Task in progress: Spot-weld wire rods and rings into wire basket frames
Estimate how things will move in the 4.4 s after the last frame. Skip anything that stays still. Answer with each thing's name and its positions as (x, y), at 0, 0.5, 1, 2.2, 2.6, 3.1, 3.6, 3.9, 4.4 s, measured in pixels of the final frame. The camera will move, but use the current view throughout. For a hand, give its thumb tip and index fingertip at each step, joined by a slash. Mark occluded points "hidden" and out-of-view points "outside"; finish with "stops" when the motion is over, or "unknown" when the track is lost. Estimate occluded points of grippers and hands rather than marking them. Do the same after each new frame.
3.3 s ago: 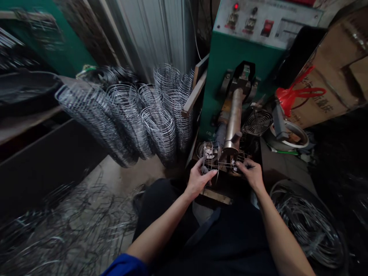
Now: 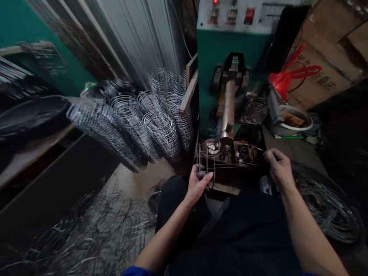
wire basket frame: (223, 163) (222, 164) (224, 165) (222, 164) (221, 161) (222, 159) (223, 159) (222, 159) (226, 202)
left hand: (212, 173)/(203, 170) (211, 179)/(202, 175) (217, 180)/(208, 176) (216, 175)/(207, 172) (216, 175)/(208, 171) (217, 172)/(209, 169) (217, 170)/(210, 167) (218, 169)/(211, 166) (199, 200)/(193, 167)

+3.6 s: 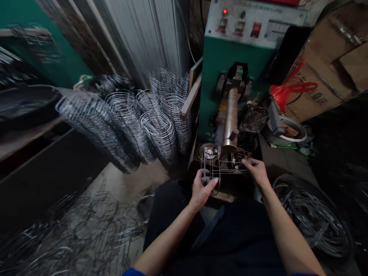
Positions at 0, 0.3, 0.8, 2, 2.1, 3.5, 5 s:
wire basket frame: (223, 166) (222, 166) (224, 213) (223, 170) (222, 169) (222, 165) (220, 161)
left hand: (216, 178)/(209, 174) (217, 177)/(209, 173) (197, 211)/(191, 174) (214, 185)/(209, 179) (214, 184)/(208, 178) (215, 175)/(210, 170) (214, 166)/(209, 161)
right hand: (241, 160)/(253, 169) (241, 158)/(251, 168) (246, 200)/(241, 190) (247, 168)/(253, 176) (244, 166)/(252, 174) (242, 160)/(249, 164) (236, 158)/(243, 165)

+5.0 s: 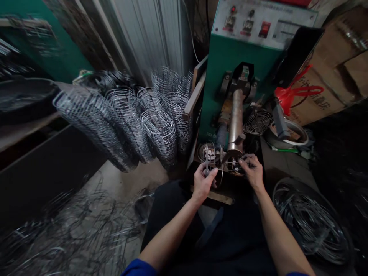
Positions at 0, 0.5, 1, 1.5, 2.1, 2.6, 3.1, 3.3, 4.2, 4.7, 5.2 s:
wire basket frame: (223, 163) (228, 187) (223, 249) (224, 238) (220, 218) (221, 214) (221, 214) (222, 214) (221, 214) (236, 214) (233, 212)
left hand: (217, 168)/(212, 163) (207, 189)/(213, 190) (210, 204)/(211, 196) (214, 188)/(216, 187) (212, 169)/(213, 170) (212, 166)/(213, 169) (210, 165)/(211, 169) (210, 165)/(211, 169) (210, 166)/(211, 169) (205, 209)/(210, 207) (224, 223)/(214, 207)
right hand: (240, 160)/(246, 168) (263, 186)/(262, 179) unknown

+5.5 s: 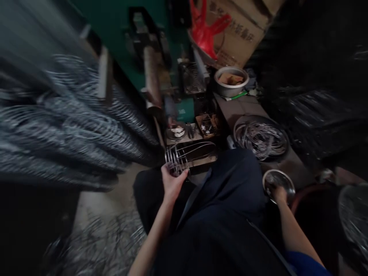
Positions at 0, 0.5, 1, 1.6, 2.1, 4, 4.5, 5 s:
wire basket frame: (187, 157) (177, 156) (176, 154) (167, 153) (157, 141) (196, 183) (186, 178) (183, 178)
left hand: (186, 169)/(172, 165) (177, 170)/(161, 163) (175, 168)/(160, 160) (169, 165)/(152, 158) (162, 157)/(145, 152) (172, 195)/(172, 194) (195, 205)/(192, 208) (170, 180)/(170, 177)

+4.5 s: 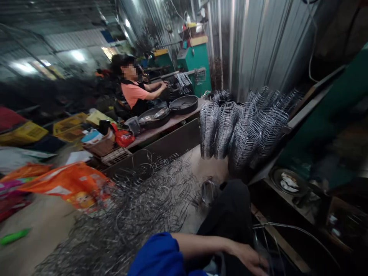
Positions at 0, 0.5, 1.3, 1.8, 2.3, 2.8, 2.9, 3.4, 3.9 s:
wire basket frame: (287, 249) (295, 250) (297, 236) (306, 209) (305, 189) (304, 186) (302, 185) (308, 183) (306, 182)
left hand: outside (283, 233)/(275, 224) (283, 228)/(280, 228) (287, 201)/(284, 199) (285, 184)/(282, 184) (284, 181)/(280, 181) (284, 180)/(280, 180) (289, 175)/(285, 176) (287, 174)/(284, 175)

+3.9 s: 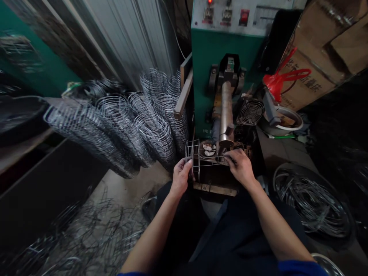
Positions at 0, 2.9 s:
wire basket frame: (206, 157) (149, 215)
left hand: (192, 160)/(193, 160) (158, 239)/(155, 238)
right hand: (226, 157)/(224, 158) (232, 191)/(236, 189)

